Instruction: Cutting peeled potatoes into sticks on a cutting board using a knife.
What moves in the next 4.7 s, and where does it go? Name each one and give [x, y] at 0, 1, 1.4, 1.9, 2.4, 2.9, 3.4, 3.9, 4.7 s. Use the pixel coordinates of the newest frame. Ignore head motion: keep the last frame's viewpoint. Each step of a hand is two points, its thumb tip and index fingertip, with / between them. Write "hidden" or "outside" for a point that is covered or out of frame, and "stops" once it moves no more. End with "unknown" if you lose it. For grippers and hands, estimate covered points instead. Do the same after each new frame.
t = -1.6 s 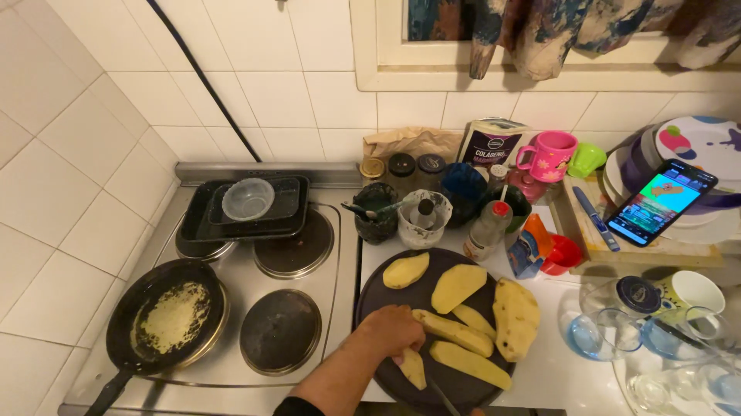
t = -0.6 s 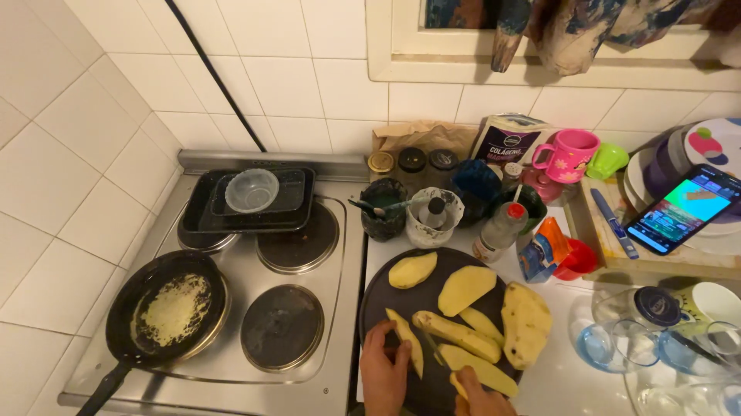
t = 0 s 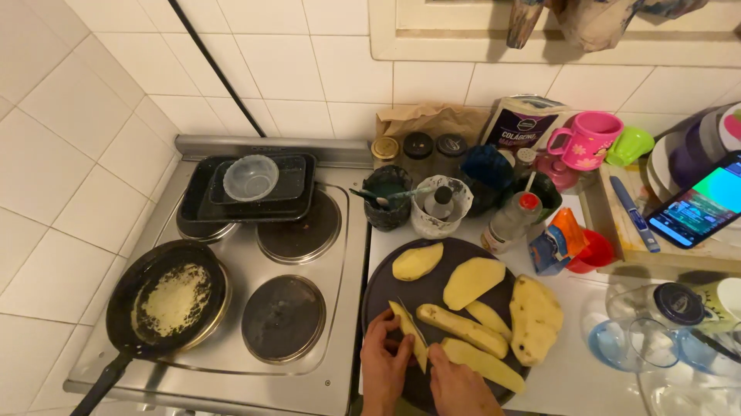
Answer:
yellow-handled knife: [425, 343] [424, 344] [431, 365] [429, 357] [428, 349] [426, 340] [415, 326] [406, 325] [414, 325]
right hand: [433, 374]/[434, 351] [441, 379]/[432, 353] [449, 403]/[442, 375] unknown

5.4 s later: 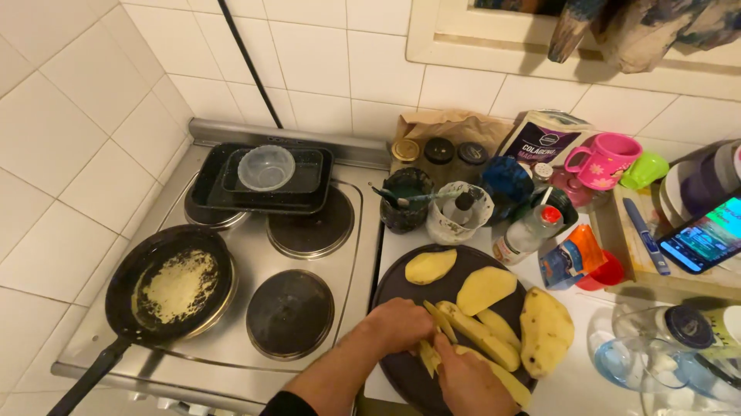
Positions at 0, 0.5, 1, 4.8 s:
narrow peeled potato wedge: [428, 352] [428, 351] [427, 354] [412, 312]
left hand: [409, 354]/[423, 339] [413, 351]/[430, 341] [418, 348]/[423, 341] [429, 332]/[417, 293]

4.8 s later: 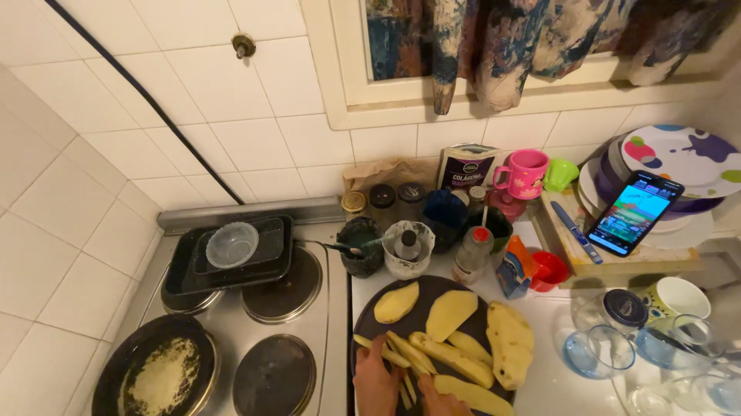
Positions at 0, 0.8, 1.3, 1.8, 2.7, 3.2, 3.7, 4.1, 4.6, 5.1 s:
yellow-handled knife: hidden hidden [447, 339] [461, 326] [411, 337] [411, 356] [410, 371] [393, 351] [410, 368] [432, 390]
narrow peeled potato wedge: [383, 351] [377, 340] [393, 348] [408, 355] hidden hidden hidden hidden hidden hidden
long thick potato slab: [453, 358] [453, 358] [437, 350] [446, 345] [400, 372] [391, 368] [393, 365] [388, 357] [398, 368] [397, 368]

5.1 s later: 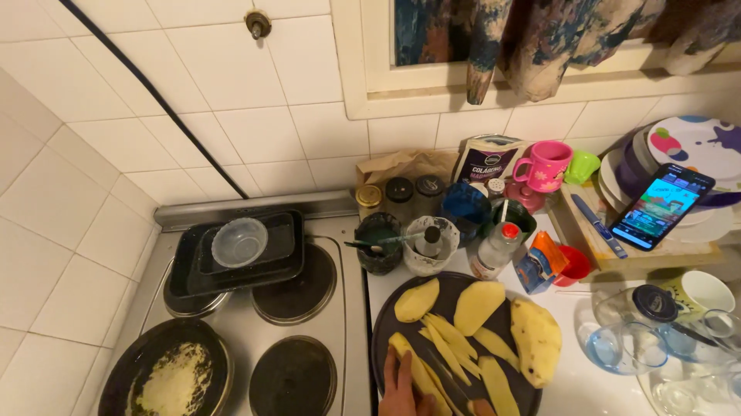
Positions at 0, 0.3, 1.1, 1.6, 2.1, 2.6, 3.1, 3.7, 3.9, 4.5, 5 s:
yellow-handled knife: [463, 399] [429, 367] [423, 363] [409, 346] [417, 364] [421, 379] [431, 388] outside outside outside [436, 388]
long thick potato slab: [418, 372] [414, 365] [412, 365] [401, 351] [408, 356] [415, 369] [419, 366] [431, 385] [427, 377] [425, 381] [419, 376]
right hand: [435, 413]/[431, 377] [441, 397]/[437, 367] [435, 399]/[432, 370] [424, 383]/[421, 362] [430, 386]/[422, 365] [449, 411]/[433, 385] outside/[450, 403] outside outside outside/[463, 415] outside/[443, 396]

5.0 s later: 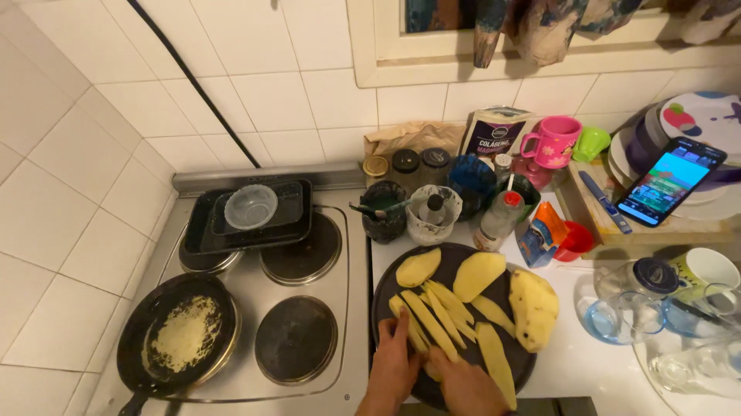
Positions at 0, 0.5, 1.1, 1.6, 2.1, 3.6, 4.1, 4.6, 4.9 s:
yellow-handled knife: [428, 344] [442, 359] [457, 374] [463, 375] [461, 377] [488, 304] [476, 297] [479, 295] [446, 310]
long thick potato slab: [412, 329] [416, 332] [417, 336] [419, 345] [411, 320] [430, 313] [448, 306] [461, 318] [422, 329]
long potato stick: [431, 325] [431, 325] [431, 325] [436, 308] [442, 314] [458, 310] [453, 295] [445, 292] [445, 295]
left hand: [419, 352]/[402, 303] [423, 352]/[402, 303] [424, 353]/[402, 305] [401, 322]/[406, 319] [410, 350]/[402, 334] [433, 332]/[424, 319] [445, 325]/[442, 311] [438, 319]/[422, 296] [442, 364]/[431, 333]

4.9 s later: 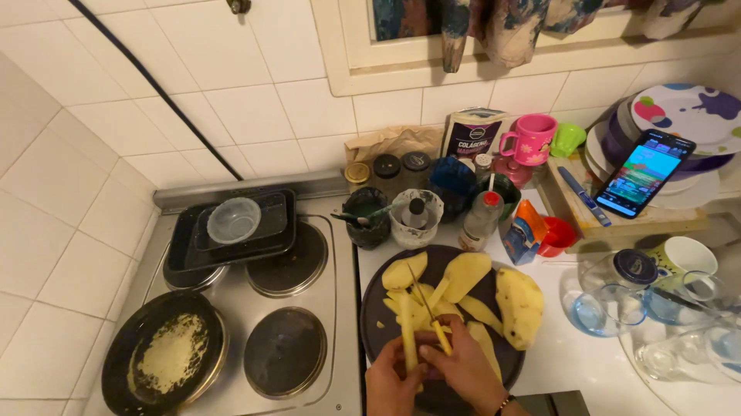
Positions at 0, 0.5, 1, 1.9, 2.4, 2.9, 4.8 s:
yellow-handled knife: [431, 315] [450, 364] [424, 344] [392, 327] [408, 343] [423, 357] hidden
long thick potato slab: [409, 336] [409, 339] [408, 340] [391, 326] [402, 338] [413, 349] [439, 359]
left hand: [430, 371]/[417, 340] [415, 372]/[381, 338] [412, 354]/[394, 323] [386, 334]/[386, 309] [403, 337]/[411, 332] [403, 349]/[407, 340] [432, 376]/[427, 361]
right hand: [426, 345]/[434, 321] [459, 384]/[461, 361] [441, 366]/[440, 344] [409, 347]/[402, 338] [421, 358]/[410, 346] [446, 382]/[433, 367] unknown

